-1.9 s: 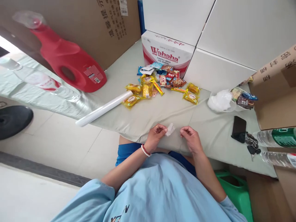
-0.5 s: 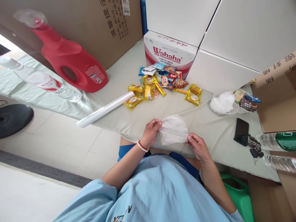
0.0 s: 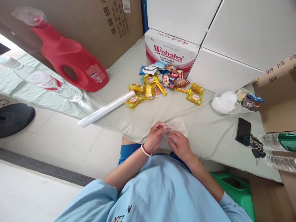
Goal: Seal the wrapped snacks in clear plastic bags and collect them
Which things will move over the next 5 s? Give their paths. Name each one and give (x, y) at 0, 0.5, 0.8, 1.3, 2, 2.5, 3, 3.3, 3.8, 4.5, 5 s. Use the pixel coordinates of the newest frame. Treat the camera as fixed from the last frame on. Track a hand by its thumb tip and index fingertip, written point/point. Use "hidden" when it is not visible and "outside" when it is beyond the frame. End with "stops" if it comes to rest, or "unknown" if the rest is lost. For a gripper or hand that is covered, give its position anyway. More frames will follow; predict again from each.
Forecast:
clear plastic sheet: (176, 128) (181, 125) (175, 126) (172, 126) (173, 126) (172, 128) (173, 129) (172, 129) (170, 130) (182, 129) (175, 127)
left hand: (167, 126)/(163, 127) (157, 125)/(153, 126) (151, 128)/(149, 129) (148, 130)/(144, 134) (143, 129)/(138, 128) (185, 144)/(185, 142) (184, 142)/(186, 143) (183, 144)/(186, 145) (192, 141)/(189, 139) (177, 123)/(175, 124) (145, 129)/(145, 125)
right hand: (169, 140)/(169, 138) (193, 137)/(194, 139) (195, 137)/(193, 140) (197, 138)/(195, 141) (197, 140)/(195, 142) (194, 144)/(194, 147) (199, 138)/(195, 143) (199, 138)/(196, 142) (192, 141)/(189, 142) (193, 118)/(194, 120) (198, 137)/(197, 137)

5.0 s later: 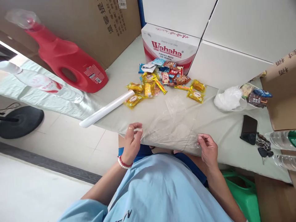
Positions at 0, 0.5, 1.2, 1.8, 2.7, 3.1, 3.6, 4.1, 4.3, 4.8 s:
clear plastic sheet: (175, 126) (181, 126) (171, 134) (176, 130) (171, 125) stops
brown snack packets: (181, 80) (181, 80) (181, 80) (181, 80) (181, 80) (180, 78) (182, 82) (185, 81) (187, 80) (174, 124)
left hand: (144, 129)/(144, 126) (177, 119)/(175, 125) (147, 116)/(149, 114) (162, 115)/(163, 108) (160, 121)/(164, 113) (159, 122)/(162, 115) stops
right hand: (199, 136)/(198, 136) (190, 137)/(196, 121) (191, 118)/(191, 121) (199, 109)/(201, 105) (186, 95)/(185, 90) (181, 78)/(181, 76) (181, 84)/(183, 81) unknown

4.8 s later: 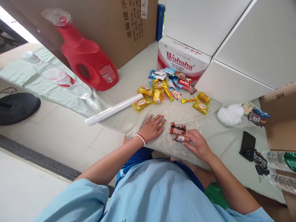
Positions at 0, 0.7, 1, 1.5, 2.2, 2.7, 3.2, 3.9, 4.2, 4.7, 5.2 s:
clear plastic sheet: (175, 137) (175, 137) (175, 137) (175, 137) (177, 131) (178, 129) (178, 125) (179, 131) (181, 132) (176, 131) (175, 130)
brown snack packets: (179, 132) (175, 130) (175, 130) (179, 128) (176, 132) (176, 132) (173, 130) (178, 132) (178, 133) (174, 130) (173, 130)
left hand: (164, 128)/(166, 121) (161, 131)/(164, 122) (161, 133)/(163, 123) (160, 133)/(163, 123) (149, 146)/(156, 143) (159, 122)/(155, 126) (149, 117)/(149, 114) (175, 132)/(177, 131) (176, 133)/(177, 132) (156, 113)/(158, 112) (165, 128)/(160, 127)
right hand: (184, 140)/(181, 135) (176, 134)/(174, 122) (176, 135)/(176, 124) (178, 134)/(178, 124) (186, 162)/(183, 154) (195, 132)/(193, 133) (174, 133)/(169, 128) (178, 117)/(179, 114) (179, 122)/(179, 123) (173, 137)/(167, 136) (174, 134)/(170, 129)

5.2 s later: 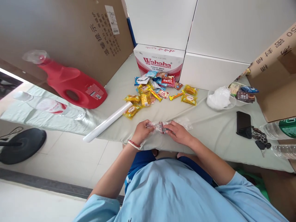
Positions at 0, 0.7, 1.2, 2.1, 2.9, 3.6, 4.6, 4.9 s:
clear plastic sheet: (166, 126) (176, 125) (168, 122) (166, 123) (175, 122) (255, 79) (245, 85) (245, 83)
brown snack packets: (166, 127) (172, 125) (167, 122) (166, 123) (175, 122) (254, 79) (245, 85) (245, 83)
left hand: (157, 127)/(153, 128) (169, 129)/(171, 121) (173, 130)/(175, 125) (168, 134)/(173, 127) (176, 136)/(184, 135) (155, 133)/(157, 131) stops
right hand: (167, 131)/(163, 127) (182, 124)/(183, 119) (175, 121)/(175, 122) (168, 119)/(169, 119) (178, 123)/(175, 121) (250, 78)/(252, 74) (241, 93)/(240, 90) (235, 96)/(241, 86)

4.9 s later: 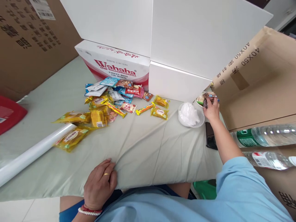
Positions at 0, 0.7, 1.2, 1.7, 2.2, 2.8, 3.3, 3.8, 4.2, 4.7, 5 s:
clear plastic sheet: hidden hidden (197, 123) (132, 168) (141, 168) (141, 181) (147, 174) (155, 173) (159, 174) (157, 170) (149, 163)
left hand: (112, 169)/(117, 165) (112, 170)/(117, 164) (107, 174)/(110, 169) (118, 173)/(123, 170) (124, 168)/(124, 171) (129, 172)/(132, 174) (120, 166)/(119, 165) (145, 167)/(142, 168) (159, 174)/(153, 155) (148, 158)/(145, 163) (140, 155)/(138, 162)
right hand: (203, 108)/(207, 99) (200, 107)/(199, 104) (202, 122)/(202, 120) (146, 168)/(149, 166) (154, 165)/(159, 162) (154, 176)/(154, 157) (160, 159)/(163, 157) (166, 161)/(170, 156) (162, 163)/(164, 161) (168, 169)/(170, 152) (155, 164)/(160, 151)

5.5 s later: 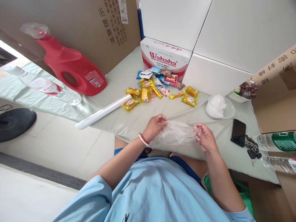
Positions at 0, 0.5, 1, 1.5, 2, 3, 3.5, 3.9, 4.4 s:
clear plastic sheet: (177, 133) (174, 130) (166, 123) (164, 124) (166, 126) (174, 129) (174, 128) (171, 127) (169, 127)
left hand: (170, 122)/(167, 122) (162, 123)/(159, 126) (153, 119)/(151, 122) (150, 116)/(147, 120) (151, 117)/(148, 120) (162, 126)/(164, 122) (156, 132)/(159, 123) (163, 125)/(166, 120) (153, 126)/(156, 118)
right hand: (194, 126)/(195, 128) (196, 123)/(197, 125) (197, 120)/(192, 117) (181, 128)/(184, 120) (175, 131)/(184, 122) (187, 141)/(192, 130) (194, 119)/(193, 122) (174, 132)/(171, 126) (187, 158)/(182, 153)

